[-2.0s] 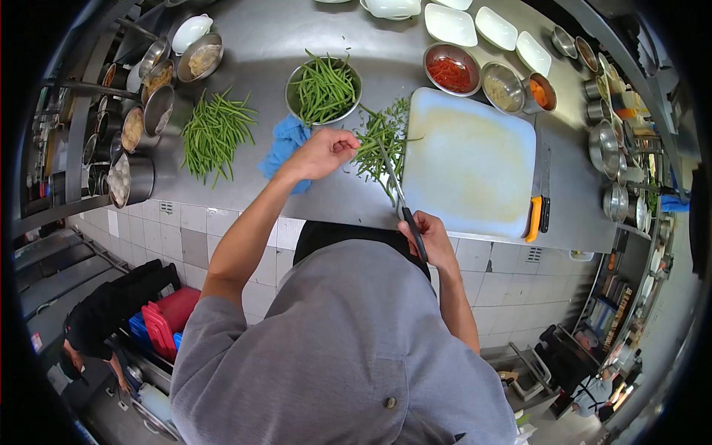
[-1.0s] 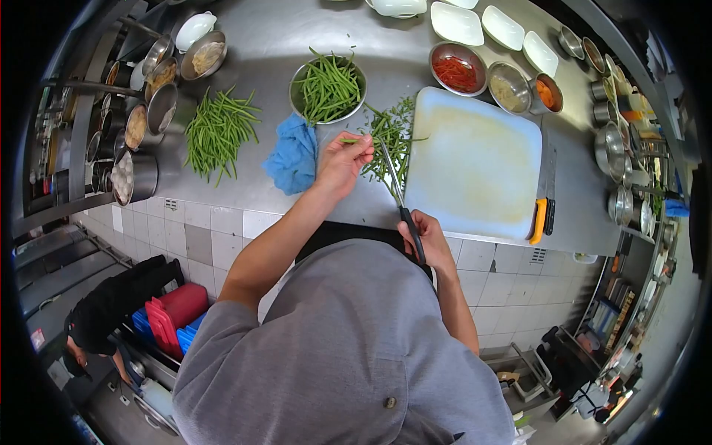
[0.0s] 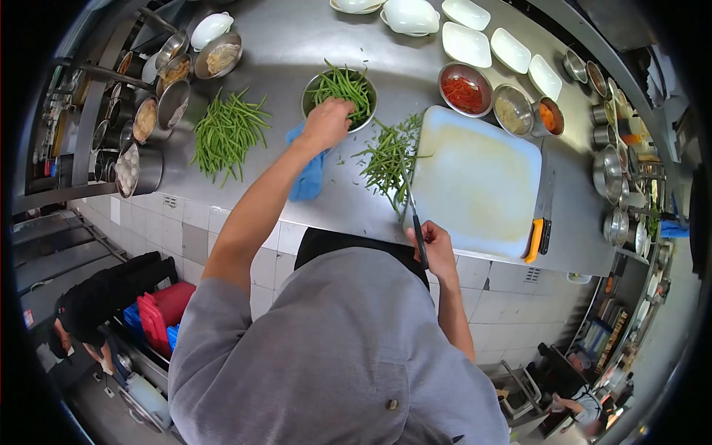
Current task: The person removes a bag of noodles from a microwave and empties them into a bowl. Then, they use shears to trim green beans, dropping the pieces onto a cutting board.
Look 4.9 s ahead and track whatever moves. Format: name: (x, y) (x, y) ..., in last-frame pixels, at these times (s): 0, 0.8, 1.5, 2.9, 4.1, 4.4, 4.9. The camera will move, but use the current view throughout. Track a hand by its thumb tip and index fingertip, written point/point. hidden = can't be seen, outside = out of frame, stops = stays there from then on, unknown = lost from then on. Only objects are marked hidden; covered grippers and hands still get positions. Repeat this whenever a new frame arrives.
black-handled kitchen shears: (414, 212) (413, 220) (407, 221) (415, 230) (410, 227) (414, 225) (402, 224)
green bean: hidden (376, 165) (360, 154) hidden hidden hidden hidden
green bean: hidden hidden hidden hidden (363, 180) (358, 140) (349, 146)
left hand: (344, 117)/(347, 109) (370, 168)/(372, 166) (368, 152)/(370, 152) (325, 109)/(325, 106) (375, 175)/(379, 170) (363, 143)/(368, 141) (360, 144)/(357, 143)
right hand: (407, 230)/(423, 243) (406, 236)/(420, 249) (403, 239)/(413, 249) (409, 246)/(422, 261) (404, 242)/(412, 255) (407, 241)/(416, 256) (395, 242)/(405, 252)

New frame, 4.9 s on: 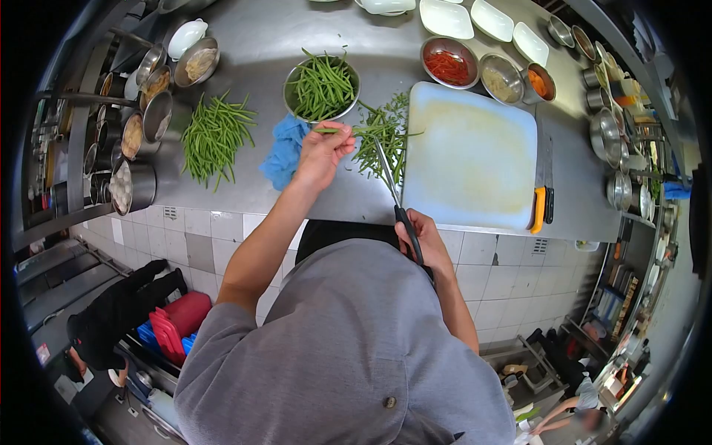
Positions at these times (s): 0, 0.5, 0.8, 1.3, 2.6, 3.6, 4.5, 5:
green bean: (335, 131) (341, 138) (292, 129) hidden hidden hidden hidden hidden
green bean: hidden hidden hidden hidden (340, 103) (341, 110) (346, 131) (244, 130)
left hand: (345, 127)/(343, 127) (354, 141)/(348, 131) (296, 131)/(283, 111) (306, 85)/(302, 85) (331, 110)/(332, 106) (342, 111)/(342, 111) (348, 128)/(344, 126) (247, 119)/(241, 112)

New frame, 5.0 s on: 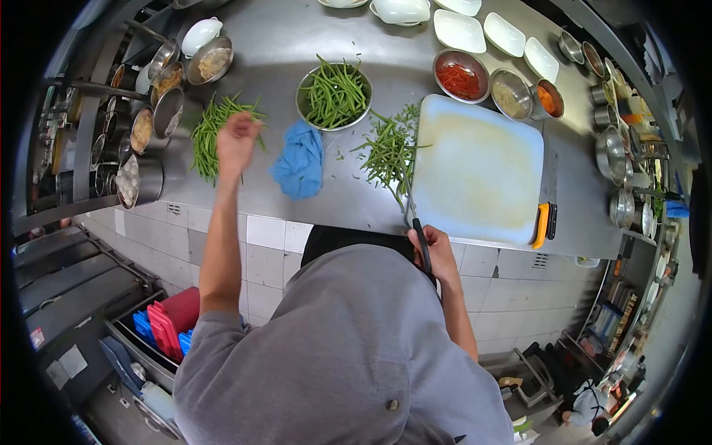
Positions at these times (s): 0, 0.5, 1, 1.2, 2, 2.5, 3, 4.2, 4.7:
green bean: hidden hidden hidden (334, 107) (377, 157) (357, 135) (319, 143) hidden hidden
green bean: hidden hidden hidden hidden hidden hidden hidden (350, 144) (365, 167)
left hand: (259, 122)/(254, 115) (326, 89)/(318, 85) (321, 91)/(318, 88) (339, 102)/(339, 100) (381, 155)/(381, 156) (359, 137)/(360, 136) (313, 131)/(309, 126) (360, 137)/(362, 132) (373, 156)/(374, 153)

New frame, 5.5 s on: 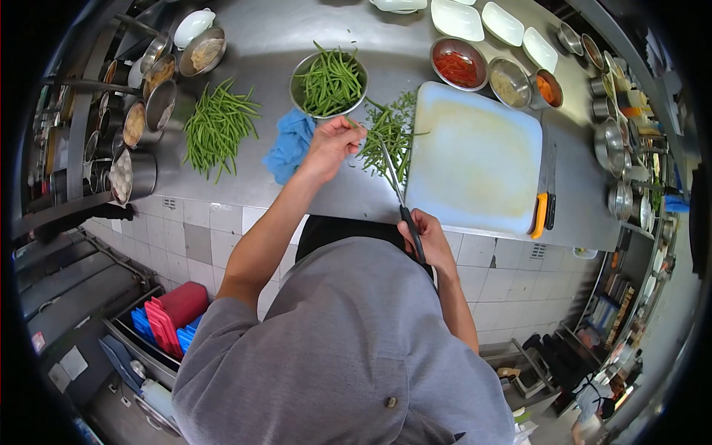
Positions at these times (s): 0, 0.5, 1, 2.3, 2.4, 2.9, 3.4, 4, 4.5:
black-handled kitchen shears: (403, 205) (415, 201) (407, 194) (409, 204) (412, 205) (406, 203) (418, 204) (417, 206) (411, 204)
green bean: (353, 125) (276, 113) hidden hidden hidden hidden hidden hidden hidden
left hand: (363, 131)/(357, 129) (286, 117)/(280, 108) (319, 89)/(311, 88) (374, 141)/(376, 138) (374, 131)/(376, 128) (375, 131)/(376, 131) (253, 108)/(247, 98) (332, 68)/(327, 66) (340, 90)/(344, 84)
right hand: (396, 223)/(410, 234) (407, 218)/(423, 232) (401, 213)/(418, 226) (402, 222)/(419, 234) (404, 222)/(419, 234) (399, 222)/(414, 232) (409, 219)/(425, 235) (409, 223)/(425, 238) (402, 224)/(419, 232)

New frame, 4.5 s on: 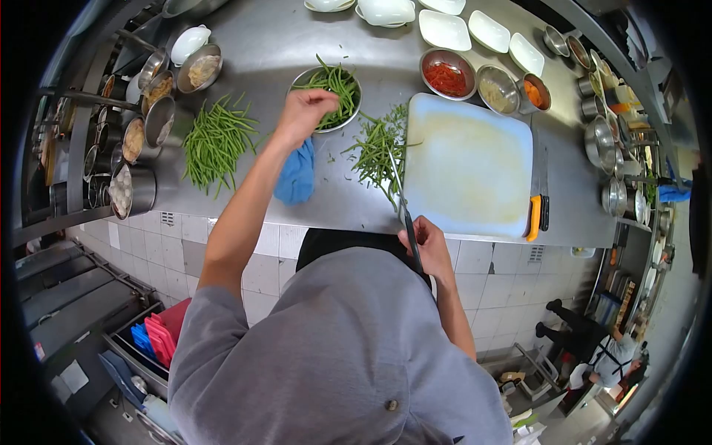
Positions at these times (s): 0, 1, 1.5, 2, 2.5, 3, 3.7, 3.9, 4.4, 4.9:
green bean: (332, 108) (367, 142) (343, 135) (333, 142) hidden hidden hidden hidden hidden hidden
green bean: hidden hidden hidden hidden hidden hidden (332, 146) (348, 162) (357, 168) (351, 124)
left hand: (335, 105)/(338, 99) (368, 151)/(372, 147) (351, 135)/(353, 136) (338, 142)/(339, 141) (286, 107)/(282, 102) (320, 100)/(314, 99) (347, 128)/(345, 126) (367, 150)/(364, 145) (372, 156)/(369, 154) (356, 129)/(355, 126)

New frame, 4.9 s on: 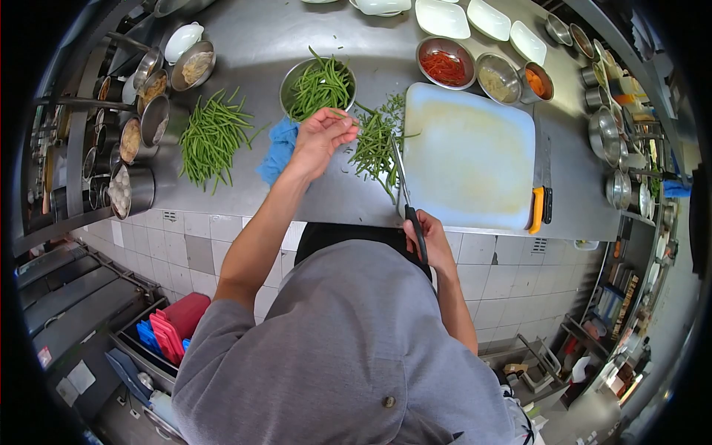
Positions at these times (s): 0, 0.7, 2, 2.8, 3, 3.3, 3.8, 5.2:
black-handled kitchen shears: (408, 204) (402, 198) (414, 203) (405, 199) (406, 203) (412, 204) (419, 205) (432, 207)
green bean: (344, 117) (350, 130) hidden hidden hidden hidden hidden hidden
green bean: hidden hidden hidden (313, 99) (331, 111) (332, 102) hidden hidden
green bean: hidden hidden hidden hidden hidden hidden (326, 72) (353, 152)
left hand: (349, 121)/(348, 118) (359, 131)/(357, 129) (293, 97)/(291, 90) (303, 92)/(302, 96) (319, 100)/(320, 103) (339, 98)/(334, 97) (329, 73)/(328, 74) (369, 156)/(366, 153)
right hand: (401, 221)/(415, 233) (395, 215)/(411, 227) (406, 220)/(421, 235) (397, 217)/(413, 230) (399, 220)/(413, 233) (405, 222)/(421, 235) (410, 224)/(426, 237) (429, 224)/(441, 233)

